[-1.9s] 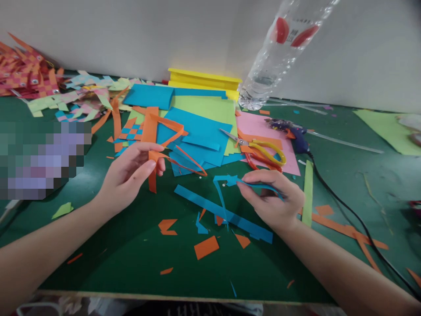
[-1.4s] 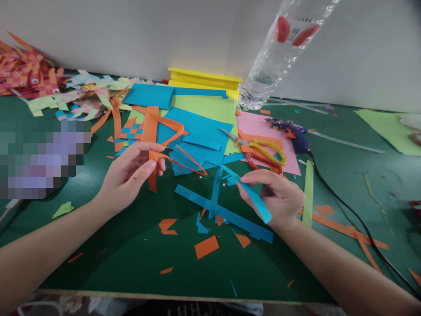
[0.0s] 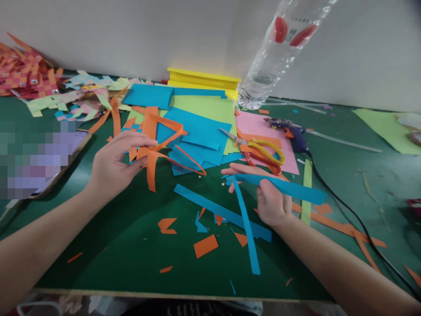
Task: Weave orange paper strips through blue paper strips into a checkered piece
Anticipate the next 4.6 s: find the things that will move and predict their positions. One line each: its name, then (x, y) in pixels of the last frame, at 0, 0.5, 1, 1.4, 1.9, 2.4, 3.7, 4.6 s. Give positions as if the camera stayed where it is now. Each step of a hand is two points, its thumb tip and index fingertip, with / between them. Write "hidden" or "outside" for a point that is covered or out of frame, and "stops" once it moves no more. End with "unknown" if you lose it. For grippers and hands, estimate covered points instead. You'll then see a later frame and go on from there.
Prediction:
folded orange paper strip: (153, 155) (162, 161) (199, 189) (202, 191) (205, 187) (200, 184) (146, 152) (147, 159)
folded blue paper strip: (245, 178) (243, 176) (242, 172) (241, 175) (239, 175) (233, 177) stops
left hand: (151, 156)/(155, 145) (154, 160)/(161, 156) (162, 168)/(172, 171) (174, 188)/(191, 188) (170, 184)/(186, 184) (167, 178)/(173, 184) (158, 160)/(160, 168) (165, 168)/(173, 169)
right hand: (260, 178)/(233, 166) (254, 176)/(229, 167) (253, 173)/(233, 167) (250, 171)/(237, 174) (245, 171)/(239, 172) (237, 171)/(230, 174) (239, 167)/(236, 168) (239, 168)/(235, 168)

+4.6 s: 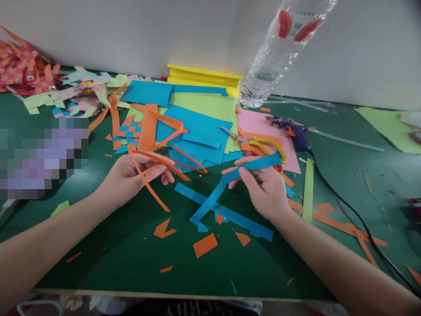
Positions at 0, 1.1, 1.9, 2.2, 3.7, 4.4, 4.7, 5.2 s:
folded orange paper strip: (146, 157) (196, 227) (181, 188) (163, 178) (179, 177) (197, 188) (194, 194) (192, 195)
folded blue paper strip: (233, 176) (233, 175) (234, 176) (234, 176) (240, 174) (237, 186) (231, 204) (228, 204)
left hand: (164, 167)/(173, 168) (181, 243)/(186, 228) (169, 198)/(171, 198) (168, 194)/(171, 195) (191, 192)/(186, 194) (214, 198)/(200, 199) (210, 200)/(195, 203) (209, 201)/(195, 203)
right hand: (240, 167)/(237, 167) (240, 166)/(236, 167) (239, 167)/(236, 168) (240, 167)/(237, 168) (246, 176)/(241, 165) (249, 189)/(243, 179) (243, 198)/(229, 199) (245, 197)/(239, 202)

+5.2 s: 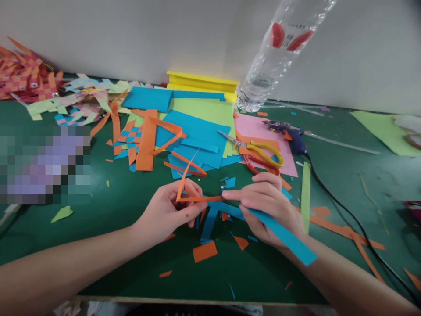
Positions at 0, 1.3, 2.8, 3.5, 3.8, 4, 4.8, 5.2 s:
folded orange paper strip: (191, 199) (189, 190) (190, 184) (206, 188) (210, 193) (214, 204) stops
folded blue paper strip: (225, 208) (209, 205) (201, 190) (194, 181) (195, 183) (200, 192) (199, 194) (198, 189)
left hand: (207, 205)/(193, 207) (204, 196)/(197, 200) (206, 198)/(203, 199) (196, 188)/(192, 193) (199, 191)/(195, 196) (205, 202)/(200, 204) (203, 201)/(201, 200) (203, 197)/(200, 181)
right hand: (242, 201)/(236, 206) (226, 196)/(227, 186) (231, 202)/(229, 207) (234, 200)/(231, 205) (241, 199)/(231, 189) (233, 187)/(225, 169) (227, 196)/(220, 198) (228, 199)/(222, 203)

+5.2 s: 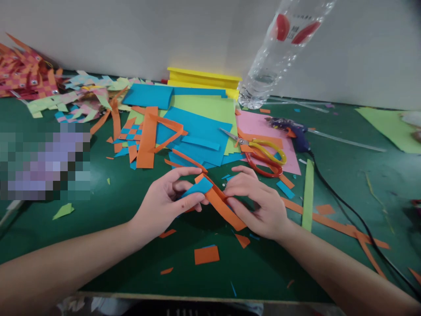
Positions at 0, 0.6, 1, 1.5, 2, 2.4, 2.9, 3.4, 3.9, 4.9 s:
folded orange paper strip: (218, 202) (219, 198) (218, 201) (225, 219) (226, 227) (227, 228) (228, 228) (229, 233) stops
folded blue paper strip: (199, 187) (200, 188) (200, 190) (207, 202) (209, 207) (208, 211) (208, 210) (207, 221) (200, 229) (199, 236)
left hand: (205, 194)/(201, 178) (203, 193)/(199, 194) (204, 196)/(202, 191) (211, 209)/(214, 202) (213, 213)/(216, 200) (213, 217)/(217, 209) (212, 213)/(215, 208) (213, 221)/(219, 213) (208, 209)/(210, 209) (209, 214)/(205, 225)
right hand: (230, 197)/(224, 200) (229, 204)/(220, 197) (219, 204)/(219, 206) (218, 206)/(216, 210) (216, 212)/(221, 222) (217, 215)/(222, 224) (217, 214)/(222, 223) (217, 218)/(223, 223) (216, 217)/(220, 222) (216, 219)/(216, 222)

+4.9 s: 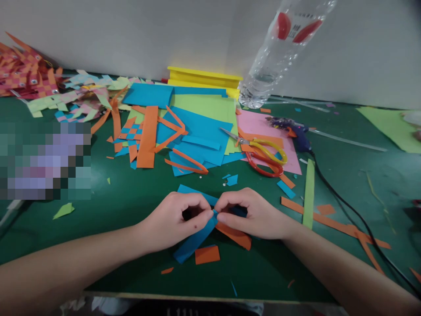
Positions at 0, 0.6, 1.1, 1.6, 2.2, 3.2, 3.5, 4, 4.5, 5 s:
folded orange paper strip: (232, 233) (232, 234) (235, 230) (232, 232) (236, 234) (240, 232) (244, 248) (241, 248) stops
folded blue paper strip: (199, 236) (199, 235) (200, 235) (203, 221) (207, 216) (207, 223) (194, 246) (195, 245) (195, 245) (195, 242)
left hand: (209, 214)/(205, 225) (213, 216)/(206, 225) (211, 213)/(202, 224) (212, 210)/(202, 227) (210, 209)/(201, 232) (212, 212)/(215, 207) (217, 227)/(219, 219) (213, 221)/(218, 223) (213, 219)/(216, 219) (213, 218)/(216, 210)
right hand: (217, 219)/(217, 221) (216, 217)/(220, 222) (216, 218)/(224, 223) (215, 215)/(227, 220) (215, 217)/(228, 217) (219, 214)/(229, 220) (215, 232)/(229, 231) (215, 232)/(226, 234) (215, 230)/(225, 233) (216, 224)/(222, 228)

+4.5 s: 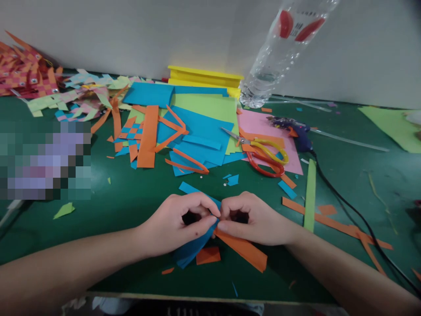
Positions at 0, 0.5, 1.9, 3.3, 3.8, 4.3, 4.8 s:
folded orange paper strip: (239, 247) (241, 247) (237, 237) (228, 223) (222, 209) (224, 209) (225, 207)
folded blue paper strip: (196, 246) (196, 243) (195, 237) (192, 228) (186, 216) (186, 215) (187, 211)
second folded blue paper strip: (202, 141) (202, 141) (202, 141) (202, 141) (202, 141) (201, 141) (205, 129)
left hand: (214, 219)/(217, 219) (214, 219)/(217, 210) (213, 215)/(208, 222) (206, 203)/(200, 211) (201, 191)/(196, 198) (203, 189)/(198, 196) (203, 188)/(198, 196)
right hand: (216, 230)/(226, 233) (217, 225)/(223, 228) (219, 216)/(223, 222) (228, 190)/(225, 194) (232, 170)/(228, 167) (208, 166)/(207, 151) (214, 163)/(212, 143)

